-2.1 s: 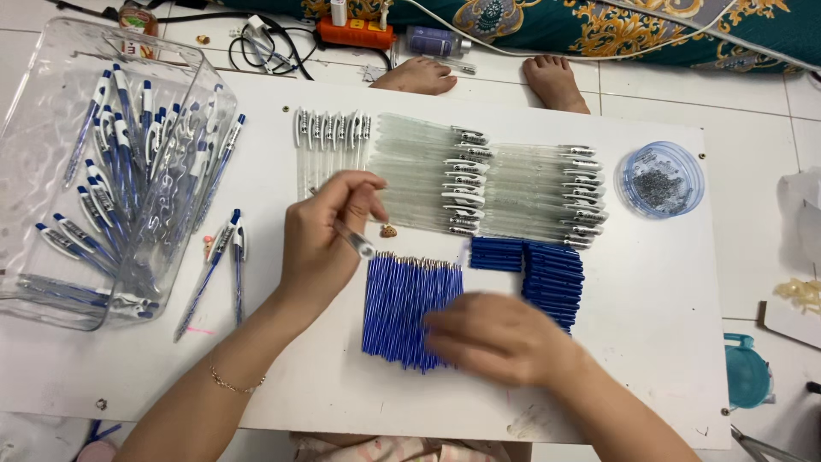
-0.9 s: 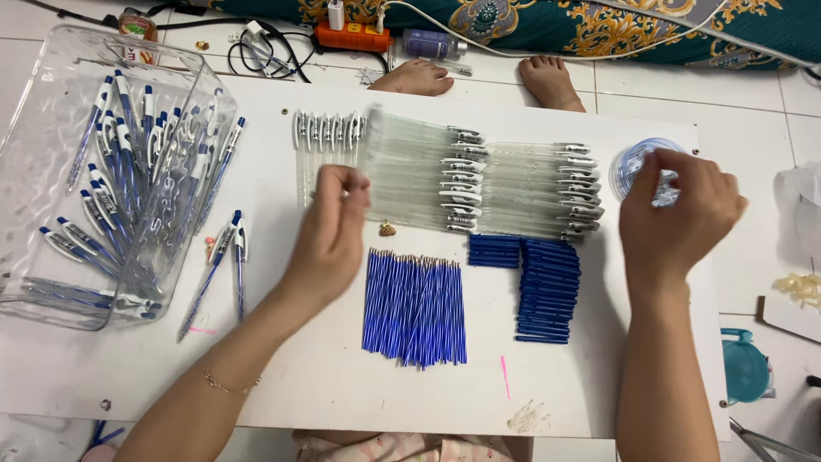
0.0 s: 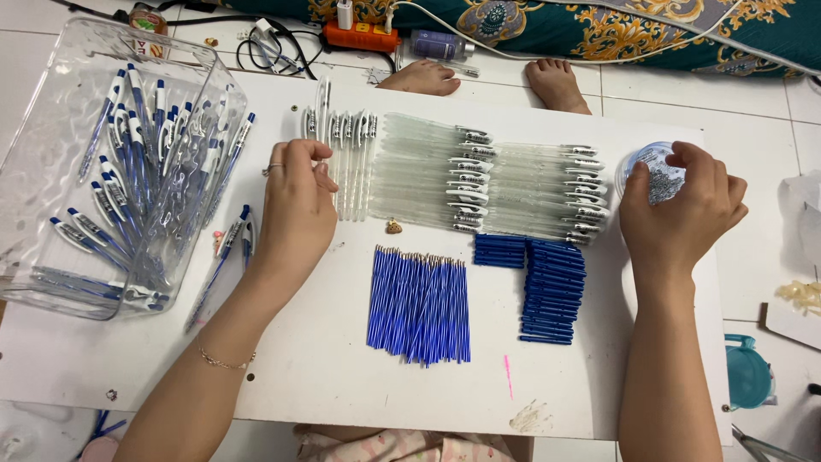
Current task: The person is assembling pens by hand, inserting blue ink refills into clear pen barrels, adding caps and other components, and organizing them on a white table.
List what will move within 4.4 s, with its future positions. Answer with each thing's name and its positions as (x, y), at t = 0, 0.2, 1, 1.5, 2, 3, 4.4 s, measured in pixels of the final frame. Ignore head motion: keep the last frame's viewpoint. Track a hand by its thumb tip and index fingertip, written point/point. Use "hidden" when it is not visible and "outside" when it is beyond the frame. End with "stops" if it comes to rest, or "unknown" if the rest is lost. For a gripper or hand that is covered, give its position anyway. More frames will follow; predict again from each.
clear pen barrel with white clip: (319, 135) (323, 133) (327, 157) (329, 158) hidden hidden hidden
clear pen barrel with white clip: (230, 168) (230, 168) (230, 168) (230, 168) (230, 168) (377, 213) (348, 171)
left hand: (312, 174)/(325, 161) (320, 175)/(325, 166) (333, 176)/(336, 177) (349, 180)/(345, 190) (357, 167)/(345, 177) (406, 215)/(422, 209) (328, 163)/(386, 158)
right hand: (646, 170)/(671, 153) (645, 172)/(674, 151) (640, 174)/(665, 149) (637, 175)/(660, 151) (636, 176)/(660, 153) (477, 267)/(477, 239) (537, 290)/(540, 296)

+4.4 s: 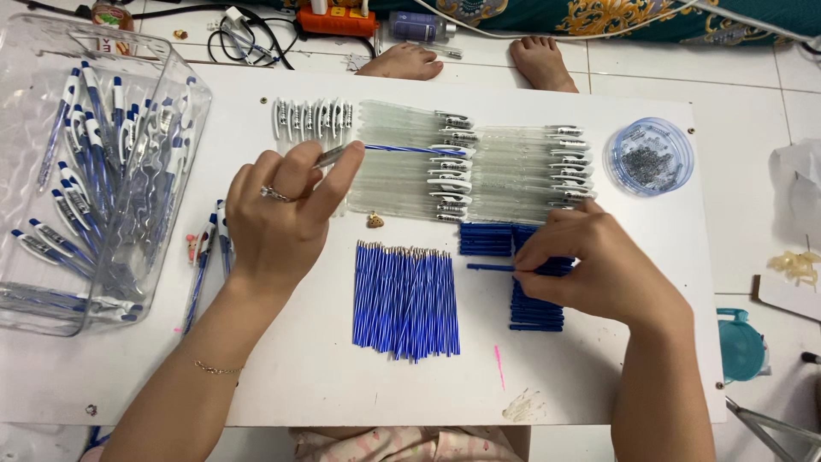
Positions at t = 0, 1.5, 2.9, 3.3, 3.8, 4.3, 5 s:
clear pen barrel with white clip: (314, 164) (349, 202) (322, 211) (257, 128) (281, 153) stops
blue striped ink refill: (408, 150) (579, 245) hidden hidden hidden hidden hidden
left hand: (295, 157)/(354, 148) (372, 200)/(404, 194) (409, 225)/(411, 225) (258, 137)/(262, 111) (308, 147)/(298, 146) (306, 143)/(313, 137) (254, 242)/(229, 249)
right hand: (521, 276)/(524, 283) (543, 245)/(545, 234) (525, 204)/(504, 198) (638, 171)/(634, 135) (611, 157)/(653, 114) (605, 159)/(648, 120) (598, 161)/(637, 122)

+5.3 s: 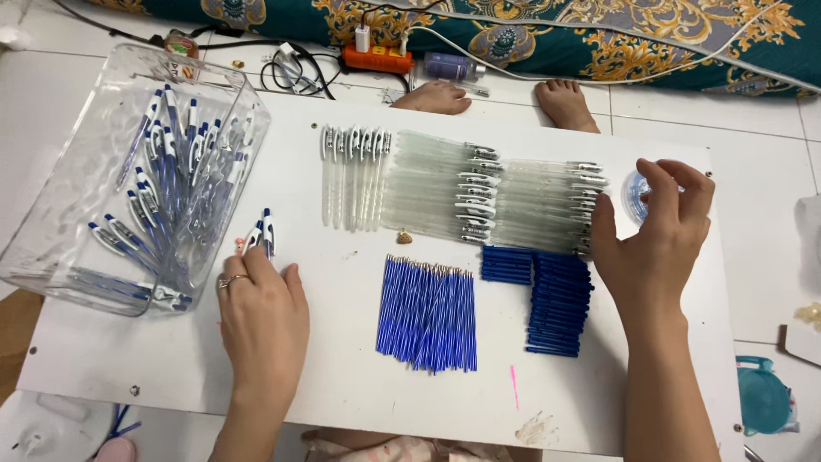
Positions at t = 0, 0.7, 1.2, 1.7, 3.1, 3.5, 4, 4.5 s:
clear pen barrel with white clip: (268, 250) (466, 264) (458, 239) (420, 192) (415, 168) (436, 209) (410, 169) (412, 211)
blue striped ink refill: hidden hidden hidden (512, 212) (451, 209) (494, 266) (438, 298) (431, 311)
blue plastic pen plunger: hidden (543, 259) (537, 251) (581, 232) (516, 266) hidden hidden hidden
left hand: (290, 270)/(260, 254) (467, 253)/(474, 255) (435, 249)/(462, 245) (378, 207)/(431, 199) (399, 207)/(408, 226) (443, 247)/(442, 260) (388, 207)/(411, 176) (411, 219)/(440, 213)
right hand: (608, 200)/(639, 166) (554, 255)/(541, 256) (568, 240)/(563, 251) (603, 244)/(620, 240) (528, 269)/(529, 273) (497, 278)/(499, 267) (445, 305)/(441, 306) (423, 339)/(426, 333)

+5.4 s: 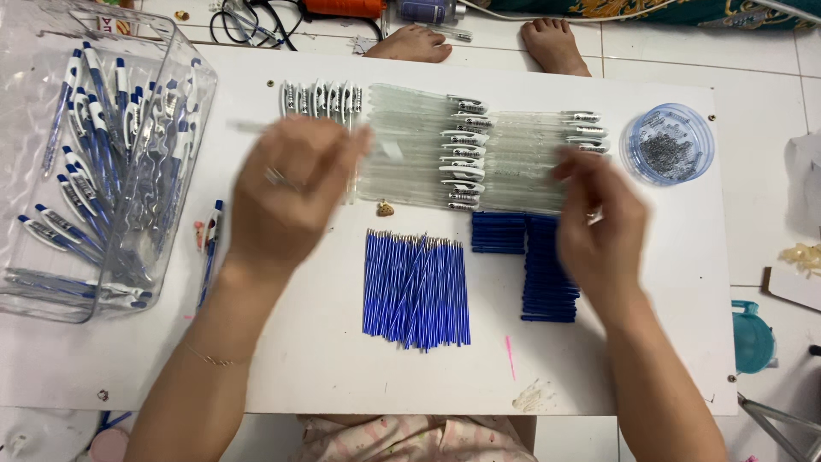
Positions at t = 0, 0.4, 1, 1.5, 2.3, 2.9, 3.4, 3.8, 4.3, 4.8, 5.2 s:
clear pen barrel with white clip: (321, 139) (288, 104) (264, 86) (281, 117) (299, 138) (301, 143) (297, 144) (295, 145) (290, 146) (290, 144) (282, 139)
left hand: (351, 138)/(361, 136) (271, 106)/(292, 101) (272, 96)/(251, 86) (284, 104)/(272, 105) (308, 116)/(299, 110) (309, 114)/(300, 115) (300, 104)/(295, 108) (294, 107)/(302, 107) (292, 110)/(298, 108) (281, 113)/(296, 106) (218, 177)/(235, 178)
right hand: (579, 175)/(555, 156) (658, 155)/(643, 134) (640, 144)/(640, 132) (632, 144)/(636, 131) (628, 145)/(635, 132) (627, 147)/(632, 134) (627, 148)/(631, 137) (627, 149)/(631, 138) (626, 149)/(630, 139) (627, 149)/(629, 139) (631, 143)/(636, 134)

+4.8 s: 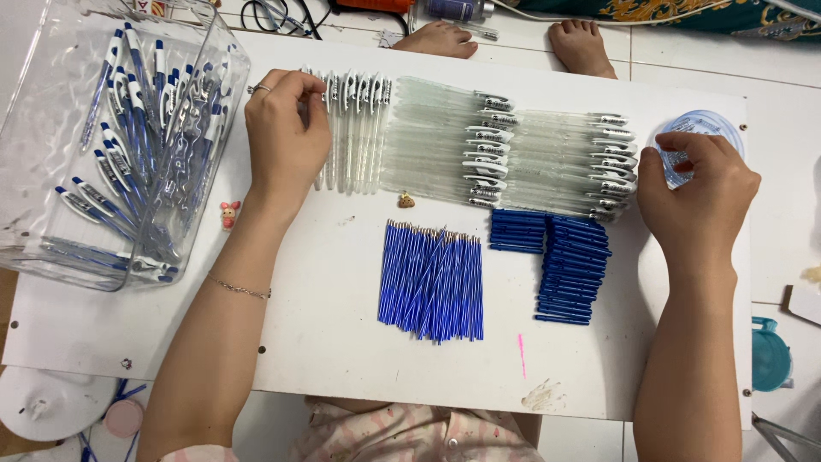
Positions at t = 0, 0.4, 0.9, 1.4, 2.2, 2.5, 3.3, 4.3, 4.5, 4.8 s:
clear pen barrel with white clip: hidden hidden (270, 241) (491, 230) (460, 250) (458, 243) (468, 266) (449, 254) (458, 262) (444, 255)
blue plastic pen plunger: hidden hidden (318, 185) (577, 220) hidden hidden hidden hidden hidden (557, 229)
left hand: (310, 99)/(324, 93) (247, 157)/(262, 160) (262, 262)/(265, 245) (484, 204)/(504, 200) (474, 250)/(474, 284) (466, 234)/(482, 221) (477, 263)/(493, 297) (465, 253)/(494, 256) (463, 264)/(491, 263) (453, 256)/(485, 259)
right hand: (654, 153)/(657, 142) (659, 147)/(665, 137) (598, 175)/(596, 180) (599, 205)/(577, 218) (526, 226)/(526, 237) (534, 218)/(531, 233) (534, 240)/(533, 247) (544, 229)/(542, 232) (513, 246)/(512, 247) (581, 213)/(582, 221)

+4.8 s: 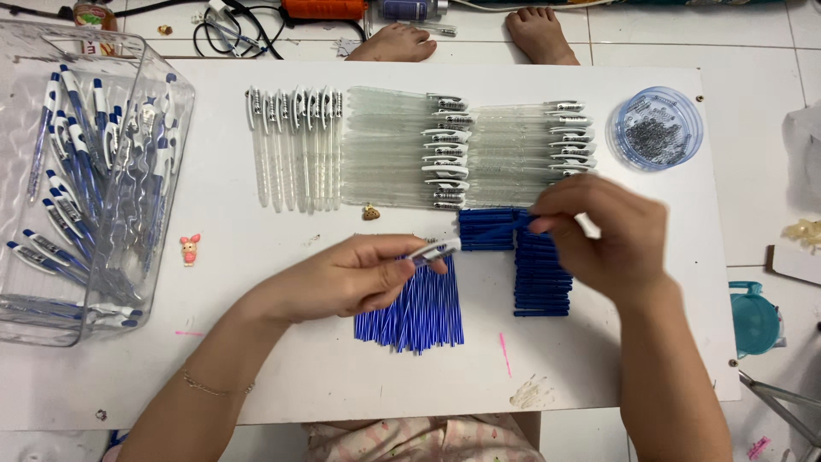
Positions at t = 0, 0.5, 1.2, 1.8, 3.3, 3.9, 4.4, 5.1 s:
clear pen barrel with white clip: (404, 264) (390, 253) (396, 248) (364, 228) (295, 212) (293, 196) (308, 203) (356, 220)
blue plastic pen plunger: (511, 226) (493, 230) (488, 227) hidden hidden hidden hidden hidden
blue striped ink refill: hidden hidden hidden hidden (463, 203) (405, 295) (394, 290) hidden
left hand: (411, 266)/(448, 263) (407, 254)/(432, 248) (403, 244)/(435, 244) (417, 236)/(441, 238) (390, 213)/(398, 213) (380, 192)/(395, 203) (403, 207)/(408, 215) (421, 238)/(432, 252)
right hand: (532, 207)/(534, 215) (511, 232)/(517, 233) (500, 228)/(500, 225) (472, 242)/(461, 217) (527, 196)/(523, 199) (416, 328)/(403, 324) (411, 335)/(389, 339) (493, 214)/(470, 196)

